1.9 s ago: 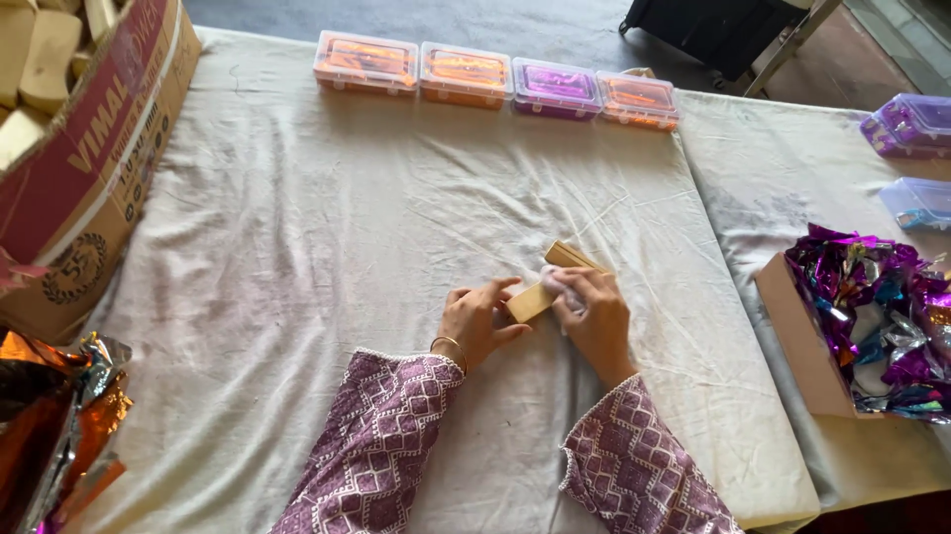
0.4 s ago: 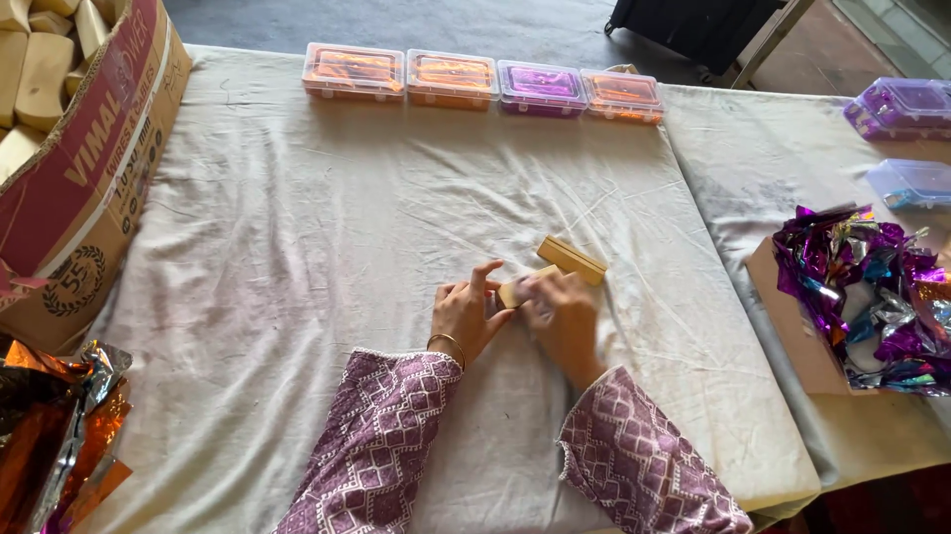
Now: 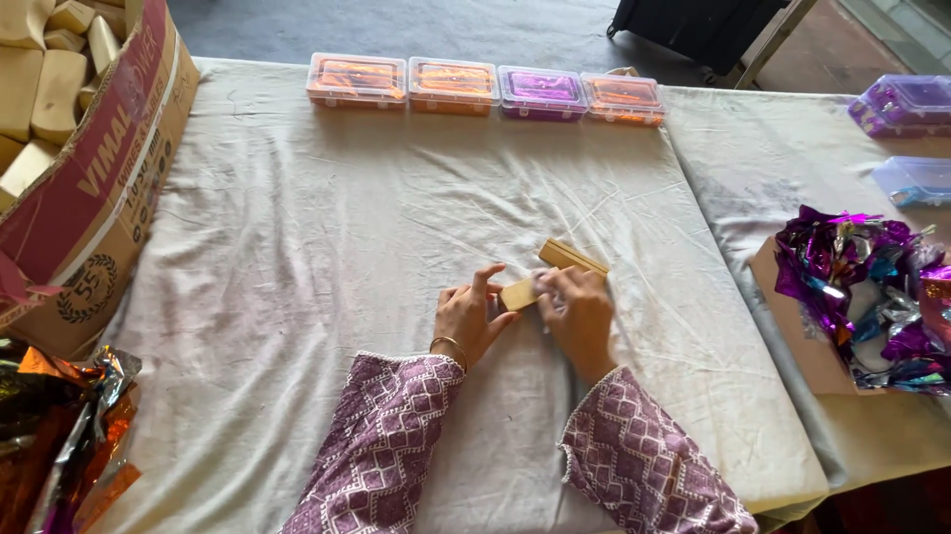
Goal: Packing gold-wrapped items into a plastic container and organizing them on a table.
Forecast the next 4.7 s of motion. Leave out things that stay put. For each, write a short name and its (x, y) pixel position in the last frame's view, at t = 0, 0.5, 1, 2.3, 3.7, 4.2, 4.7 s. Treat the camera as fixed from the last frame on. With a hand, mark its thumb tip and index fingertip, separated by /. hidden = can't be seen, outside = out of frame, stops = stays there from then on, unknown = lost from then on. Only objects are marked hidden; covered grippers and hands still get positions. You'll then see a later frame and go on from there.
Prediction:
small white cloth: (548, 292) (546, 295) (546, 296) (555, 287) (526, 298) stops
right hand: (543, 290)/(546, 282) (544, 295)/(545, 288) (540, 297)/(544, 287) (552, 286)/(547, 273) (528, 300)/(527, 289) stops

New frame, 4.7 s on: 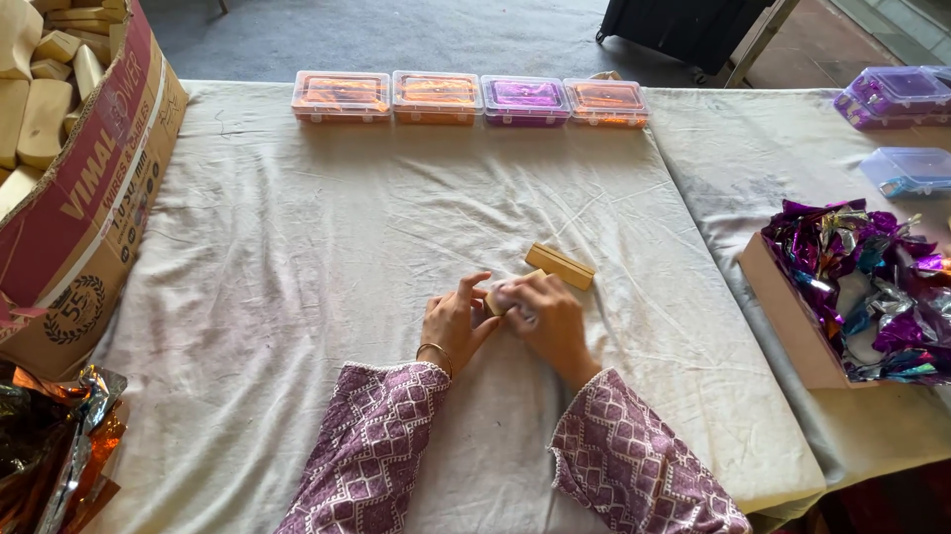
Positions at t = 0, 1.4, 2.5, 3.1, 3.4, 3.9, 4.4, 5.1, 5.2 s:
small white cloth: (511, 301) (544, 283) (538, 284) (537, 291) (513, 299) (506, 298) (503, 300) (537, 283) (519, 296)
left hand: (497, 323)/(486, 273) (502, 310)/(481, 293) (490, 313)/(481, 270) (489, 313)/(481, 270) (494, 309)/(473, 260) stops
right hand: (512, 306)/(508, 294) (543, 289)/(541, 268) (538, 290)/(530, 271) (532, 297)/(528, 278) (514, 305)/(506, 289) (509, 306)/(502, 289) (507, 305)/(498, 289) (533, 290)/(527, 271) (517, 304)/(510, 285)

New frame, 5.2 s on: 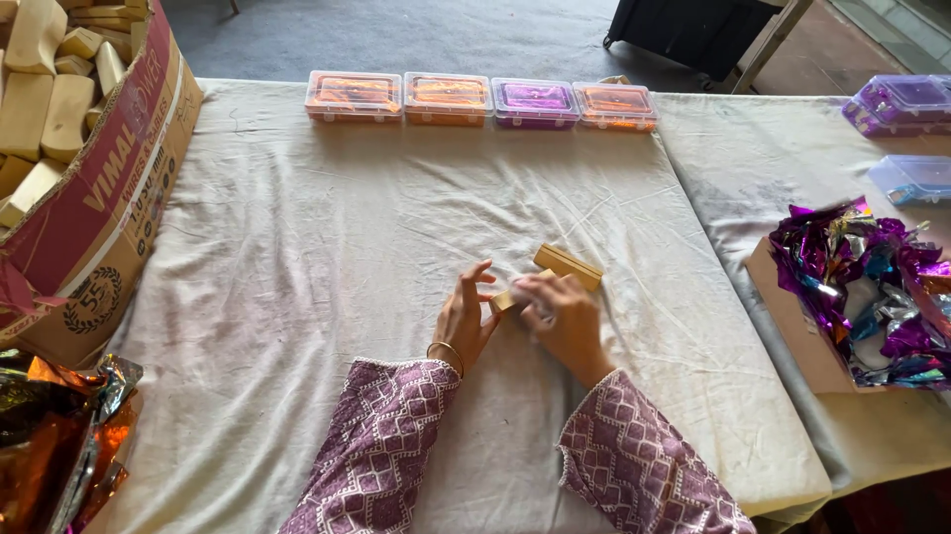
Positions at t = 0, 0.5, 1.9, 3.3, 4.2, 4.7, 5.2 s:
small white cloth: (529, 297) (543, 290) (535, 301) (523, 295) (540, 287) (504, 306) (506, 308)
left hand: (500, 314)/(488, 261) (497, 310)/(489, 263) (502, 318)/(493, 267) (502, 304)/(495, 286) (499, 302)/(495, 279) (506, 317)/(492, 268) (502, 317)/(491, 270)
right hand: (528, 304)/(521, 285) (542, 296)/(537, 277) (537, 305)/(532, 288) (526, 308)/(517, 286) (542, 296)/(533, 271) (504, 323)/(496, 301) (504, 324)/(497, 309)

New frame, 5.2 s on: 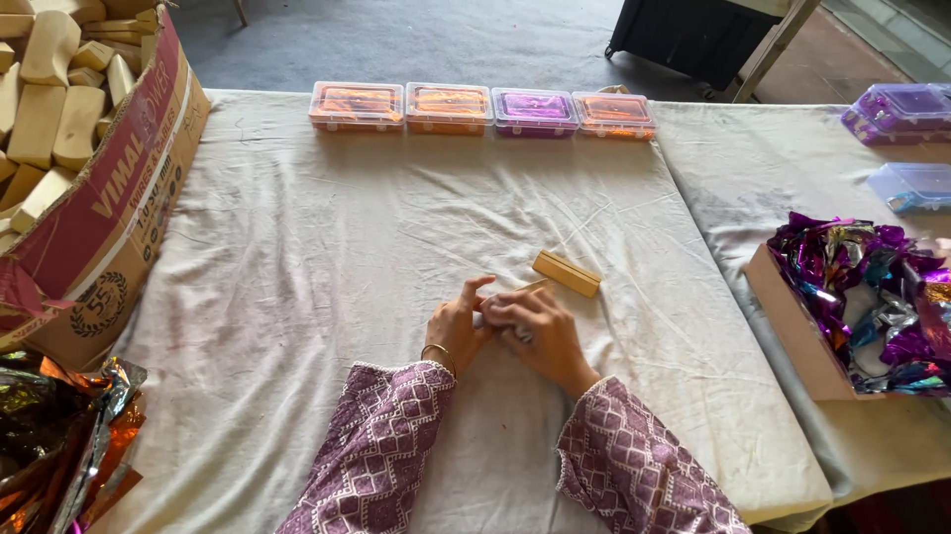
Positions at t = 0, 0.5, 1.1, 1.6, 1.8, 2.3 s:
small white cloth: (502, 313) (552, 282) (505, 314) (496, 316) (523, 305) (519, 303)
right hand: (500, 329)/(493, 314) (552, 290)/(547, 269) (506, 327)/(497, 305) (494, 329)/(488, 306) (517, 305)/(518, 291) (520, 312)/(513, 293)

